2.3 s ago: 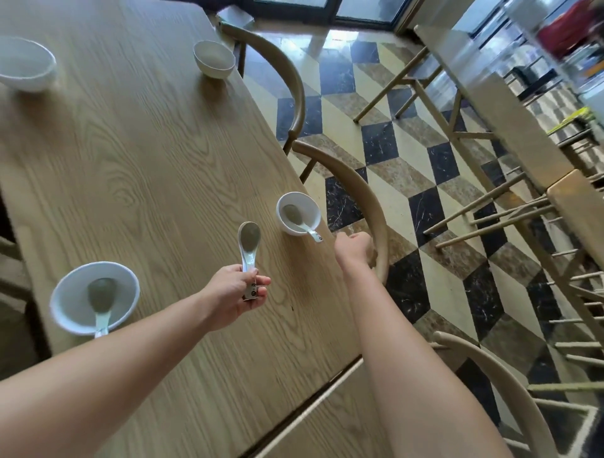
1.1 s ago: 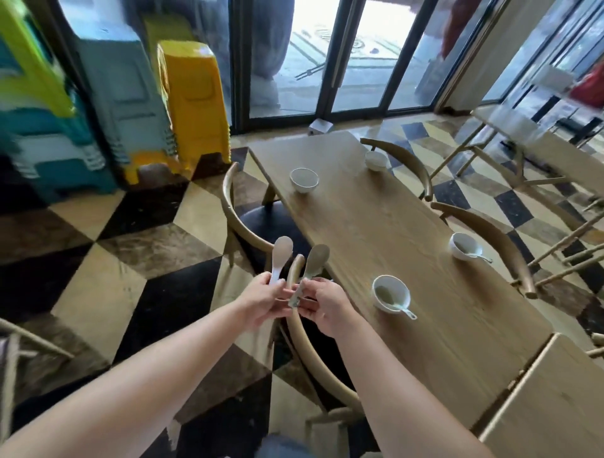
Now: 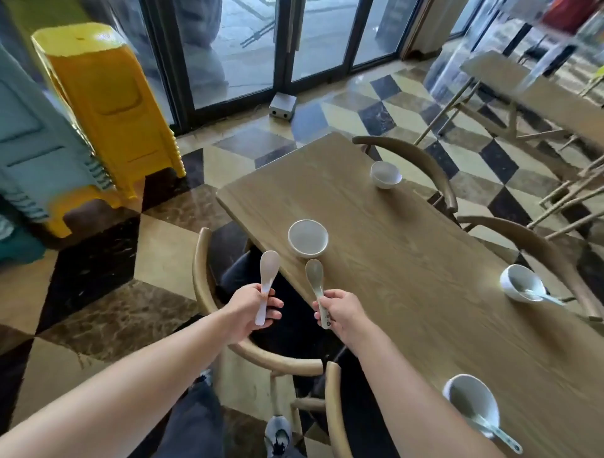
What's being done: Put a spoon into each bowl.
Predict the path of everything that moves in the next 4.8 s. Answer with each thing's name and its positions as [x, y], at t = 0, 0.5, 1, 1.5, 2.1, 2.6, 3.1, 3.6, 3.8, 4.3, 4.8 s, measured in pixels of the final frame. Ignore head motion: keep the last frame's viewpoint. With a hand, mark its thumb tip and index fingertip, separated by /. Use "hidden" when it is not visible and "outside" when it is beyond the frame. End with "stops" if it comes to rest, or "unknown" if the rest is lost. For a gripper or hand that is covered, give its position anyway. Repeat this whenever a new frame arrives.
pale green ceramic spoon: [318, 289] [316, 254] [311, 243] stops
white soup spoon: [266, 283] [260, 230] [277, 225] [268, 219] [249, 214] [271, 203] [299, 207] [378, 179] [388, 171] [392, 160] [385, 165]
left hand: [263, 295]/[275, 294] [260, 253]/[266, 254] [274, 244]/[279, 247] [264, 238]/[269, 241] [247, 233]/[252, 235] [274, 228]/[278, 231] [297, 238]/[288, 242] [322, 200]/[324, 186] [335, 204]/[339, 186] [335, 206]/[338, 191] [335, 206]/[338, 191]
right hand: [320, 301]/[318, 297] [320, 261]/[317, 262] [318, 246]/[320, 249] [318, 246]/[323, 252] [319, 248]/[326, 253] [301, 238]/[296, 244] [301, 230]/[300, 225] [381, 202]/[380, 198] [394, 192]/[394, 189] [398, 176]/[400, 176] [392, 177]/[395, 178]

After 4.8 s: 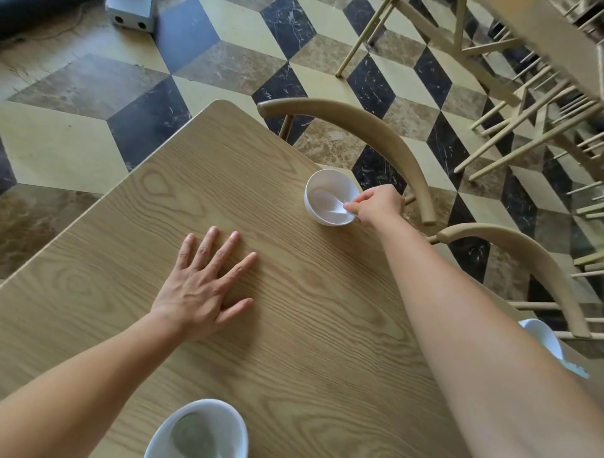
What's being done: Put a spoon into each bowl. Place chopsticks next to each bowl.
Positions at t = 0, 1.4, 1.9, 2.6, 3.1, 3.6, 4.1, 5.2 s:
left hand: [249, 299]/[249, 253] [221, 330]/[215, 307] outside unknown
right hand: [345, 206]/[350, 205] [375, 391]/[369, 404] outside unknown

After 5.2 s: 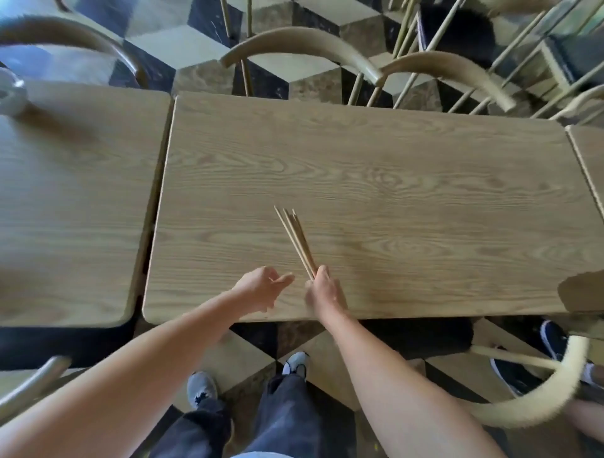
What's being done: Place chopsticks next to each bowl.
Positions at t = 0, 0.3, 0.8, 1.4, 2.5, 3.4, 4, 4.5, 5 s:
bundle of wooden chopsticks: [307, 260] [160, 268] outside outside outside outside outside outside outside
left hand: [294, 274]/[281, 289] [175, 257]/[183, 260] outside outside outside outside outside outside outside
right hand: [315, 280]/[315, 277] [151, 288]/[164, 274] outside outside outside outside outside outside outside

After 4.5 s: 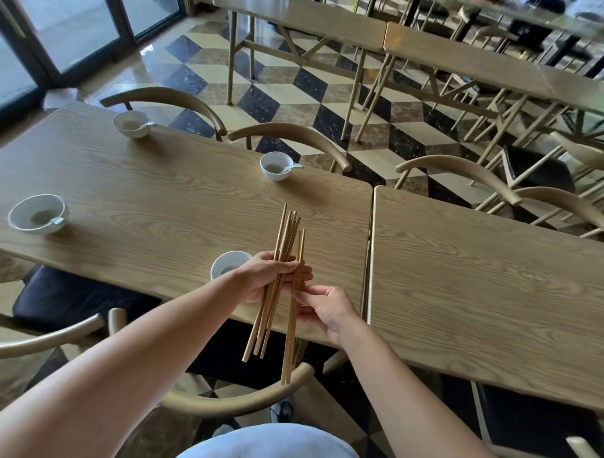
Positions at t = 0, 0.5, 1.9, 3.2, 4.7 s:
bundle of wooden chopsticks: [273, 282] [281, 290] [190, 265] [198, 273] [258, 261]
pair of wooden chopsticks: [293, 307] [298, 312] [276, 301] [273, 301] hidden
left hand: [300, 266]/[304, 268] [307, 276]/[310, 275] [213, 247]/[222, 248] [221, 257]/[230, 257] [278, 238]/[292, 243]
right hand: [290, 293]/[291, 293] [298, 302]/[295, 300] [269, 293]/[279, 294] [276, 301]/[271, 304] [263, 266]/[261, 264]

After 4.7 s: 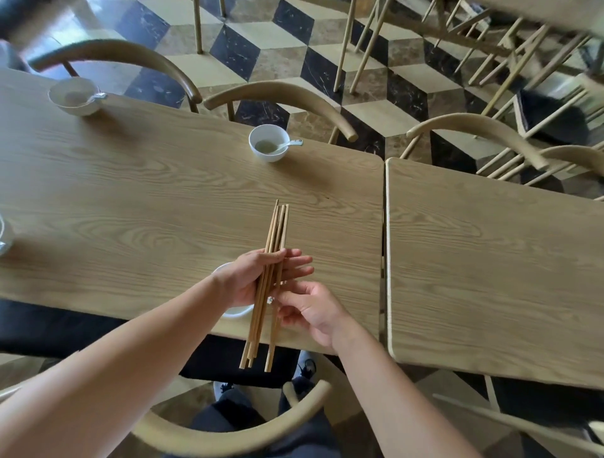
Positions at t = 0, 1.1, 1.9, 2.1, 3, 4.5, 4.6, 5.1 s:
bundle of wooden chopsticks: [264, 283] [311, 265] [300, 257] [298, 255] [280, 235] [251, 217] stops
pair of wooden chopsticks: [277, 288] [338, 274] [327, 263] [326, 260] [345, 188] [299, 179] stops
left hand: [287, 253]/[303, 256] [333, 239]/[339, 241] [321, 235]/[328, 235] [321, 232]/[331, 231] [299, 212]/[307, 214] [264, 195]/[271, 196] stops
right hand: [273, 297]/[270, 294] [333, 289]/[334, 307] [332, 274]/[324, 262] [330, 262]/[320, 252] [336, 197]/[338, 196] [300, 177]/[304, 172] [303, 173]/[306, 173] [308, 164]/[311, 166]

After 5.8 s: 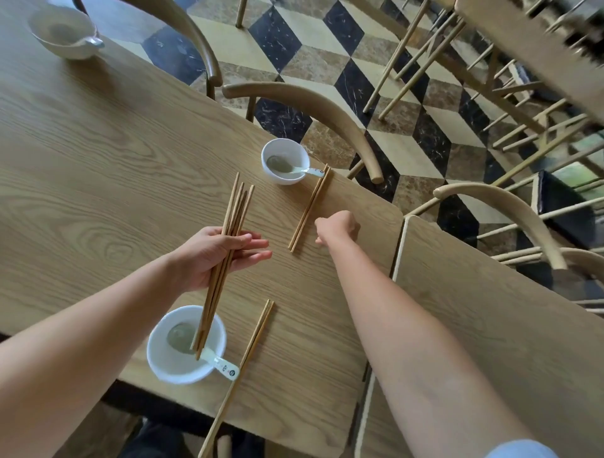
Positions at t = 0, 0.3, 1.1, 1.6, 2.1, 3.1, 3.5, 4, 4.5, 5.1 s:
bundle of wooden chopsticks: [222, 267] [210, 293] outside outside outside outside outside outside outside outside
left hand: [253, 240]/[261, 242] [247, 260]/[265, 272] outside outside outside outside outside outside outside outside
right hand: [322, 224]/[329, 225] [281, 288]/[277, 291] outside outside outside outside outside outside outside outside

